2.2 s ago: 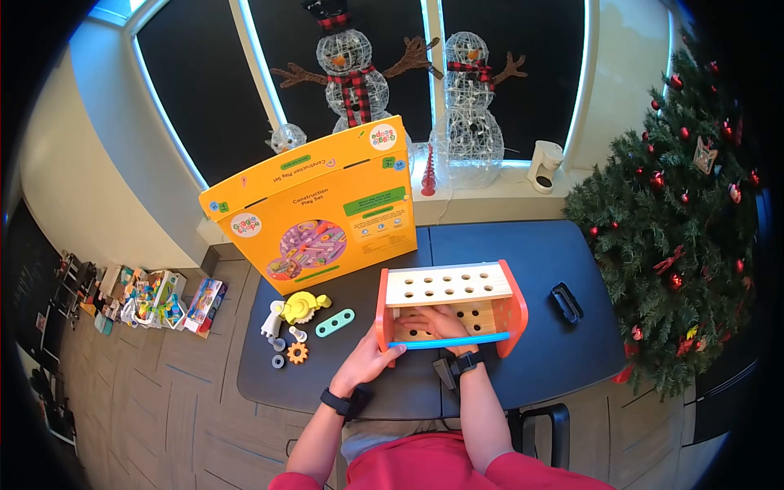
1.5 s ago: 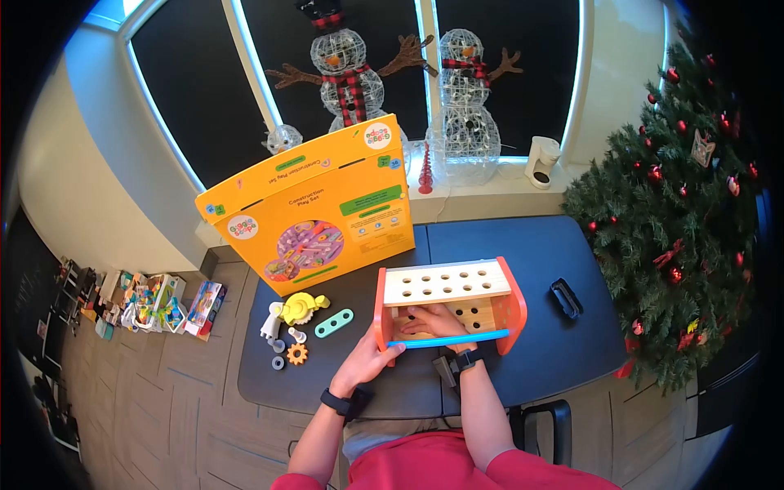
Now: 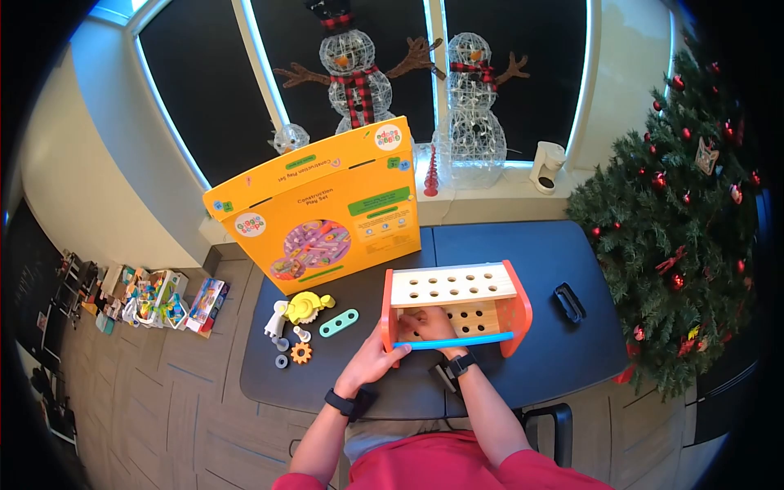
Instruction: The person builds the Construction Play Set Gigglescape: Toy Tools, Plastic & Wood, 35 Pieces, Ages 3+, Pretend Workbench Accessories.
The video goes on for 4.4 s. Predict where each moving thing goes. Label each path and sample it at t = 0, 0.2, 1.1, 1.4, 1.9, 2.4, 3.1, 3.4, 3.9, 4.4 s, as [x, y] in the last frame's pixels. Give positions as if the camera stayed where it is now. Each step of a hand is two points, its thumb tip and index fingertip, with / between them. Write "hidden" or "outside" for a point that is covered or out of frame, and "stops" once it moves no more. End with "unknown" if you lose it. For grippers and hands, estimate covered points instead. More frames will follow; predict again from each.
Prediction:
gray toy bolt: [281, 343] [281, 343] [281, 343] [281, 343] [281, 343] [281, 343] [281, 343] [281, 343] [276, 341] [338, 308]
left hand: [409, 346]/[403, 321] [409, 345]/[399, 319] [378, 330]/[382, 306] [388, 310]/[390, 304] [389, 309]/[391, 303] [379, 302]/[381, 302] [288, 318]/[282, 308] [278, 339]/[271, 328] [269, 339]/[267, 332] [318, 320]/[315, 305]
right hand: [402, 315]/[402, 303] [405, 326]/[401, 307] [433, 379]/[425, 367] [498, 349]/[493, 349] [569, 257]/[565, 264] [556, 268]/[555, 272] [543, 299]/[543, 284] [584, 261]/[585, 255] [600, 272]/[601, 268] [534, 321]/[530, 302]

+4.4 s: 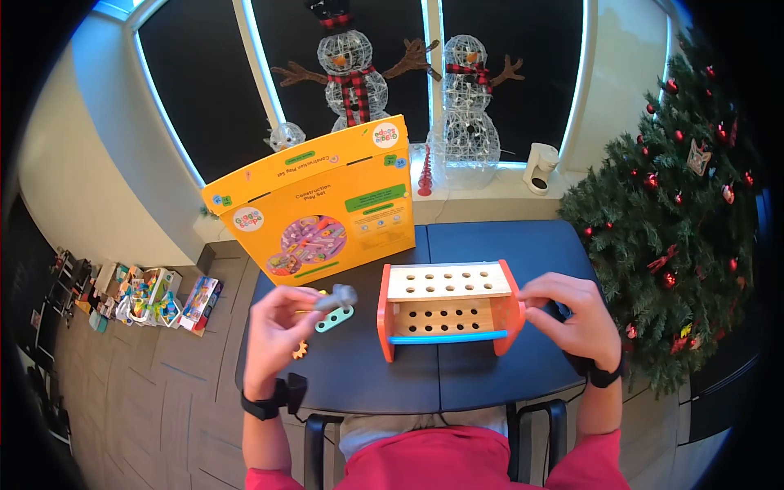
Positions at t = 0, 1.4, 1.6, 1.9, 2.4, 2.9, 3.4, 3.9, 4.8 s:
gray toy bolt: [337, 299] [480, 260] [473, 262] [468, 265] [466, 271] stops
gray toy nut: [277, 356] [277, 356] [277, 355] [277, 354] [264, 339] [375, 339] [451, 310] hidden hidden
left hand: [317, 312]/[314, 297] [278, 352]/[267, 337] [281, 356]/[270, 340] [281, 358]/[273, 346] [273, 345]/[269, 337] [373, 338]/[380, 328] [449, 308]/[456, 303] [446, 291]/[452, 281] [448, 287]/[456, 281]
right hand: [528, 312]/[525, 293] [495, 250]/[483, 244] [488, 252]/[475, 248] [481, 256]/[467, 252] [477, 267]/[464, 261] [480, 273]/[465, 265] [481, 273]/[465, 264] [481, 272]/[465, 265] [471, 271]/[465, 266]

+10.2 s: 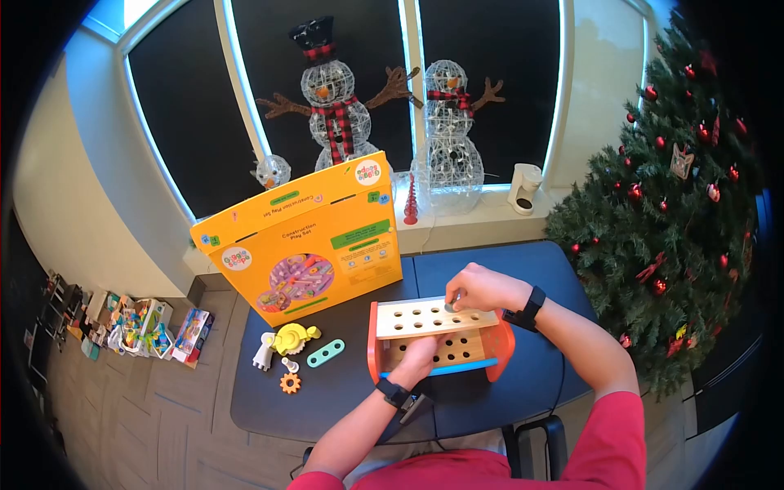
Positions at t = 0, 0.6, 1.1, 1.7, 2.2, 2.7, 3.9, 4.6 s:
left hand: [443, 322]/[445, 313] [448, 325]/[446, 314] [456, 331]/[456, 319] [451, 330]/[447, 318] [452, 324]/[452, 315] [443, 321]/[445, 312] [452, 321]/[449, 310] [454, 332]/[453, 328]

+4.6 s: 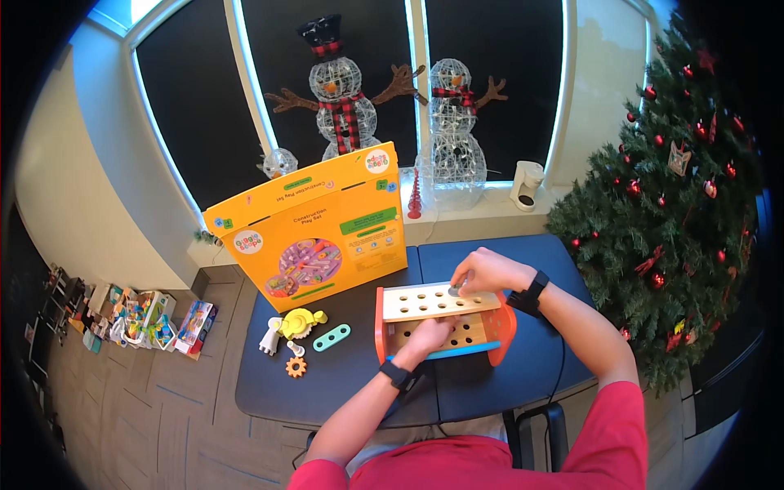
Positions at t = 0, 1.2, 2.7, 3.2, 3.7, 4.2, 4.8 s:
gray toy bolt: [454, 290] [457, 293] [466, 354] stops
left hand: [457, 317]/[457, 314] [385, 298]/[386, 311] [385, 368]/[384, 347] [363, 358]/[360, 334] [336, 345]/[334, 330] [334, 353]/[335, 342] [327, 338]/[328, 324]
right hand: [462, 291]/[456, 280] [505, 293]/[495, 298] [506, 352]/[504, 304] [524, 328]/[520, 297] [570, 276]/[567, 263] [523, 320]/[521, 307] [460, 330]/[458, 317]

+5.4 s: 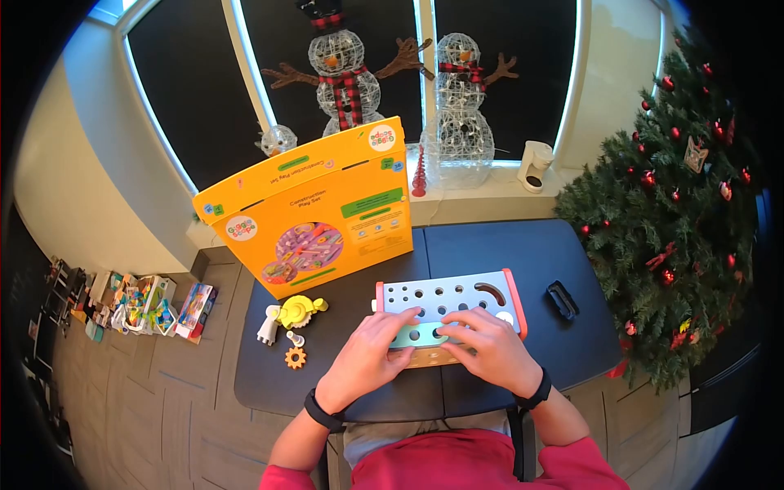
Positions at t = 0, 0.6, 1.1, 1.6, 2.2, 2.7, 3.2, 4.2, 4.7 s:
yellow toy circular saw with white mount: [294, 312] [294, 312] [294, 312] [294, 312] [293, 314] [271, 277] [363, 283] [393, 297] [394, 300]
left hand: [407, 345]/[418, 306] [417, 341]/[425, 296] [393, 337]/[388, 289] [267, 313]/[257, 295] [271, 325]/[261, 309] [253, 295]/[236, 271] [373, 288]/[365, 235] [397, 290]/[393, 249] [391, 293]/[390, 265]
right hand: [447, 347]/[445, 329] [452, 342]/[452, 332] [452, 343]/[450, 332] [463, 339]/[464, 320] [499, 321]/[502, 302] [503, 321]/[506, 302] unknown

